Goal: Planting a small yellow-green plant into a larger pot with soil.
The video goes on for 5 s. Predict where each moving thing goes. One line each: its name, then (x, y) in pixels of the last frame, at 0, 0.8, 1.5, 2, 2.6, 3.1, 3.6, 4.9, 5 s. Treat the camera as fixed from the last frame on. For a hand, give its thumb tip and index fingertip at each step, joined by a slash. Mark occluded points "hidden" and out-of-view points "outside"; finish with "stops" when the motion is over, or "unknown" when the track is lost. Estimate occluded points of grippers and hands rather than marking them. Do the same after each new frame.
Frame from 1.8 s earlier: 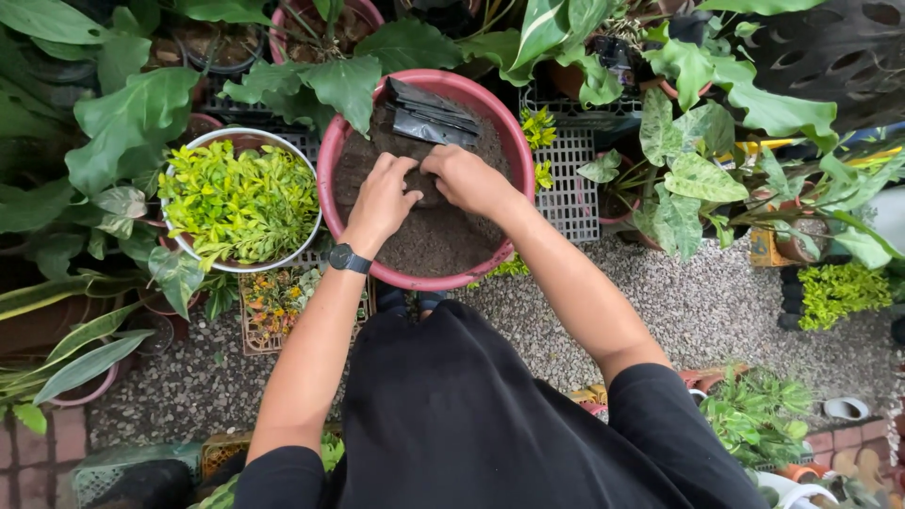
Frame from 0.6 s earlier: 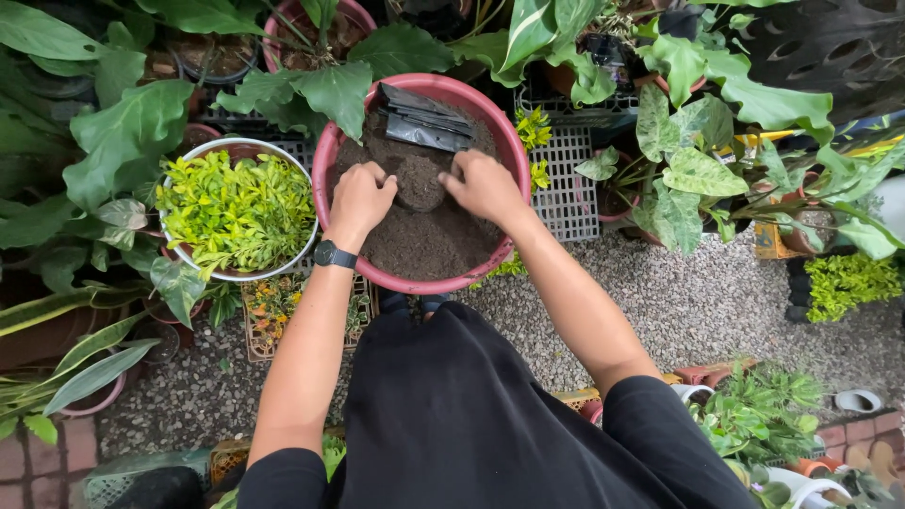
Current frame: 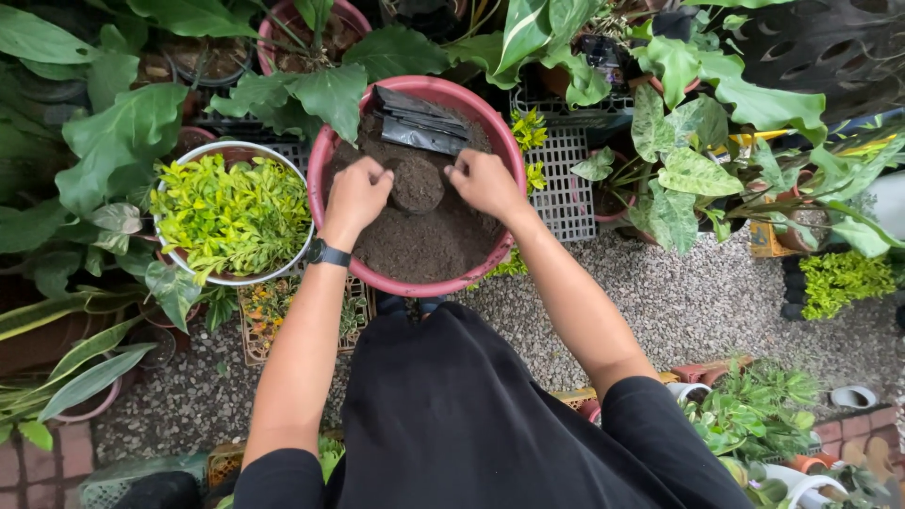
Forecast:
right hand: (445, 169)/(460, 174) (449, 171)/(459, 177) (444, 173)/(451, 178) (421, 201)/(406, 181) (439, 167)/(449, 167) (440, 178)/(454, 184) (432, 199)/(431, 194) (443, 181)/(451, 187) (442, 179)/(450, 184)

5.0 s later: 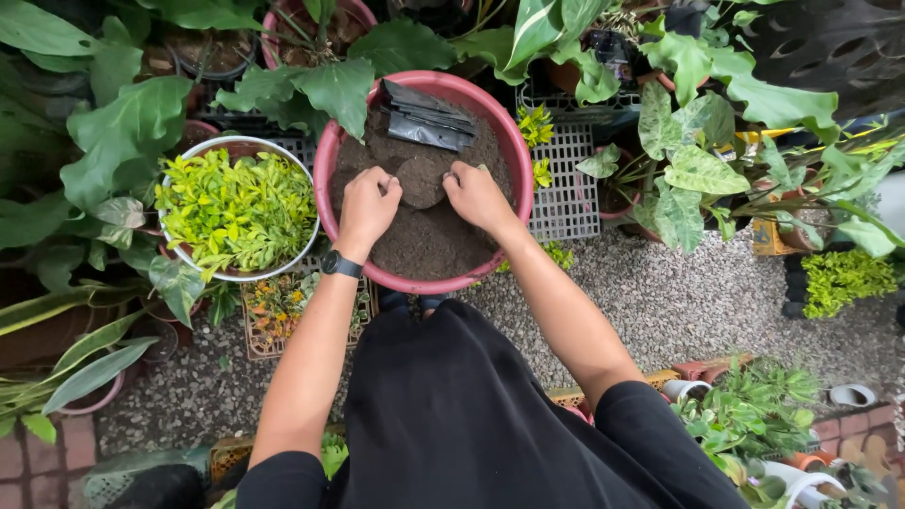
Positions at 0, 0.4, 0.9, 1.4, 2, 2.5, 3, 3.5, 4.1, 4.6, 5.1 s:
small black nursery bag filled with soil: (420, 182) (411, 194) (393, 197) (373, 201) stops
small yellow-green plant: hidden hidden hidden hidden (253, 181) (314, 146) (357, 131) (413, 157) (406, 162) (405, 168) (405, 175)
left hand: (396, 180)/(388, 186) (400, 180)/(406, 165) (376, 185)/(367, 188) (288, 222)/(286, 212) (214, 210)/(199, 184) (302, 193)/(313, 170) (352, 166)/(355, 153) (391, 187)/(387, 159) (397, 183)/(389, 170) (392, 186)/(383, 174) (392, 196)/(389, 178)
right hand: (447, 175)/(455, 181) (420, 196)/(407, 179) (391, 192)/(378, 180) (316, 203)/(321, 202) (275, 179)/(270, 169) (313, 152)/(304, 137) (402, 163)/(390, 139) (410, 177)/(406, 165) (415, 182)/(415, 176) (408, 186)/(402, 171) (405, 196)/(401, 176)

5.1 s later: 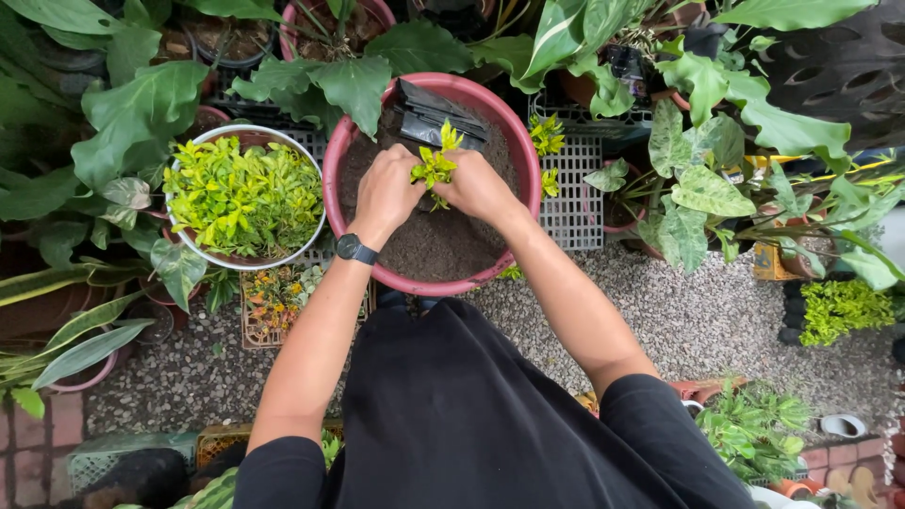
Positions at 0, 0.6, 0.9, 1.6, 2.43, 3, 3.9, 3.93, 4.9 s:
left hand: (420, 185)/(419, 166) (418, 192)/(418, 179) (405, 195)/(405, 169) (420, 205)/(413, 180) (416, 198)/(414, 188) (419, 197)/(414, 172) (402, 190)/(391, 186) (404, 191)/(391, 191) (398, 190)/(389, 196)
right hand: (434, 186)/(431, 165) (433, 194)/(430, 177) (468, 197)/(456, 163) (450, 199)/(446, 183) (447, 193)/(438, 173) (456, 192)/(441, 174) (449, 198)/(453, 175) (449, 197)/(454, 174) (451, 188)/(455, 182)

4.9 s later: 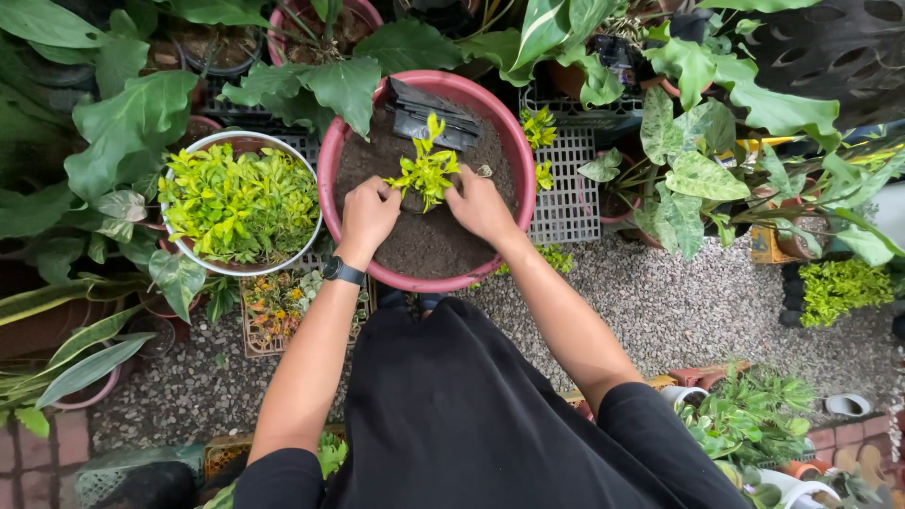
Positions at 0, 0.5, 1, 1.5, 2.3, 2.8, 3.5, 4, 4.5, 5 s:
left hand: (396, 190)/(388, 196) (411, 208)/(402, 178) (413, 205)/(409, 185) (391, 194)/(399, 176) (400, 203)/(397, 187) (395, 215)/(394, 199) (397, 192)/(384, 192) (391, 188)/(385, 185) (396, 188)/(385, 195) (395, 181)/(390, 180)
right hand: (449, 186)/(452, 180) (435, 201)/(432, 181) (439, 201)/(426, 180) (446, 191)/(438, 172) (442, 200)/(446, 188) (439, 205)/(440, 199) (443, 190)/(452, 195) (446, 181)/(452, 183) (454, 185)/(461, 184) (446, 183)/(450, 160)

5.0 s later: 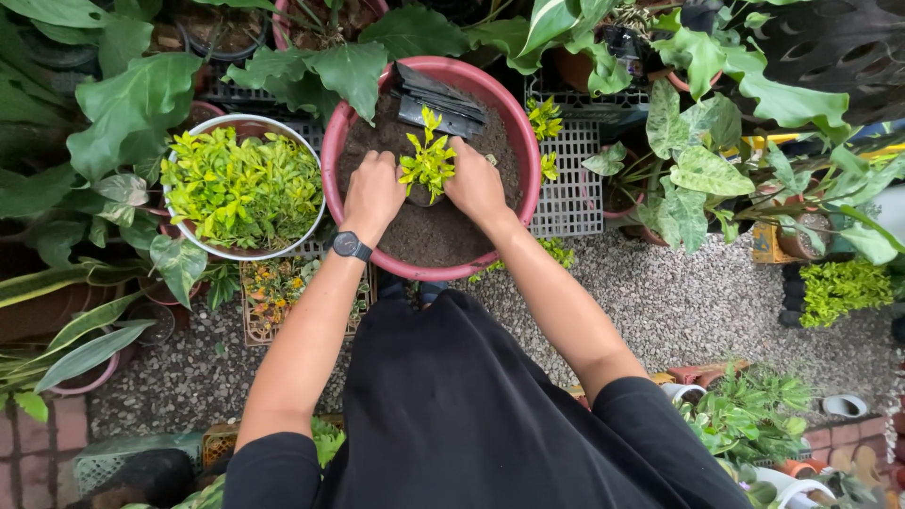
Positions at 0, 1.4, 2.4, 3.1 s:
left hand: (398, 169)/(393, 167) (419, 200)/(395, 167) (399, 185)/(396, 177) (421, 195)/(406, 187)
right hand: (450, 172)/(454, 149) (433, 193)/(435, 187) (449, 185)/(449, 176) (448, 193)/(457, 192)

